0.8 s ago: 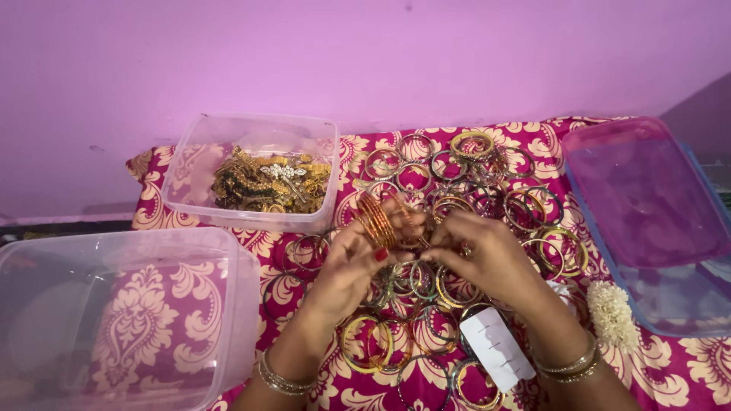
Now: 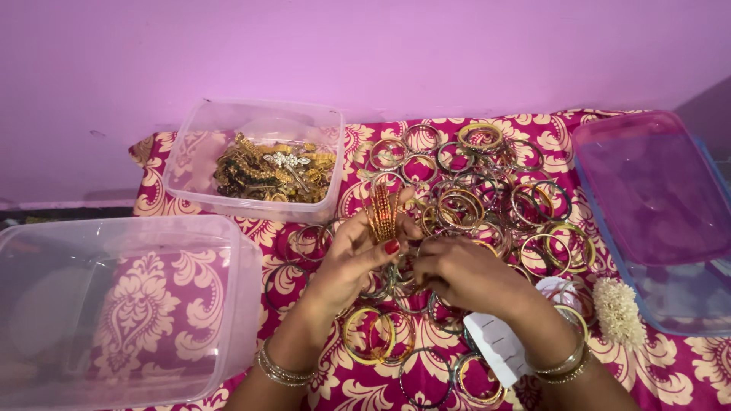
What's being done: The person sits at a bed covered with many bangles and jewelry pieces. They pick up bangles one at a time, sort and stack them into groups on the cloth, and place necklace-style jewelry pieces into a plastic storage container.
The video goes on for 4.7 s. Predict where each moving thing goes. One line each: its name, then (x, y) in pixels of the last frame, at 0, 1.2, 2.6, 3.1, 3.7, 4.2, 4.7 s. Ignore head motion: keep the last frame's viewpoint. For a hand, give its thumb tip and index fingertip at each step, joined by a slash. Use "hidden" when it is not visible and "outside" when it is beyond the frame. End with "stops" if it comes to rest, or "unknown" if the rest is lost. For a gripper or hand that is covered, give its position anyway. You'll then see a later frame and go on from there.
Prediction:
left hand: (396, 247)/(406, 197) (403, 254)/(413, 205) (404, 258)/(412, 202) (402, 256)/(410, 203) (405, 259)/(414, 203) (387, 261)/(393, 206) (376, 264)/(385, 224)
right hand: (432, 289)/(427, 283) (441, 281)/(433, 278) (466, 259)/(443, 241) (485, 245)/(479, 243) (512, 218)/(514, 194) (562, 236)/(571, 221) (529, 214)/(522, 209)

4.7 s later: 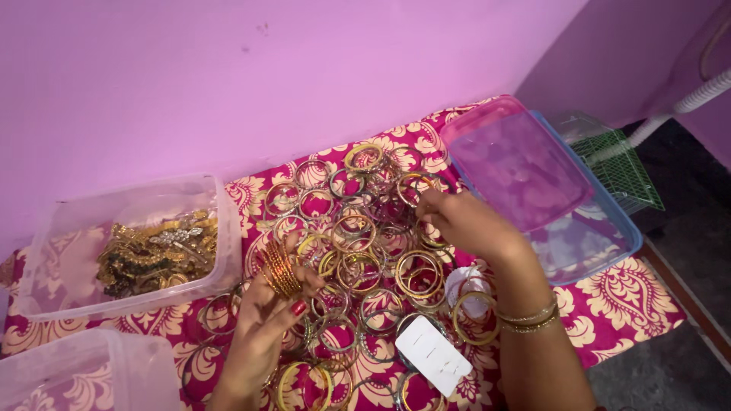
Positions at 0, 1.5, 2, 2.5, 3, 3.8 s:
stack of orange bangles: (280, 269) (293, 265) (302, 266) (308, 267) (285, 267) (260, 274)
thick gold bangle: (475, 319) (410, 258) (355, 270) (368, 255) (446, 196) (464, 245)
left hand: (293, 311)/(296, 267) (316, 304)/(314, 250) (336, 301)/(315, 240) (339, 296)/(328, 259) (303, 282)/(301, 252) (289, 281)/(286, 267)
right hand: (428, 214)/(422, 210) (409, 239)/(405, 231) (359, 250)/(351, 249) (364, 230)/(359, 232) (449, 177)/(450, 170) (468, 219)/(467, 212)

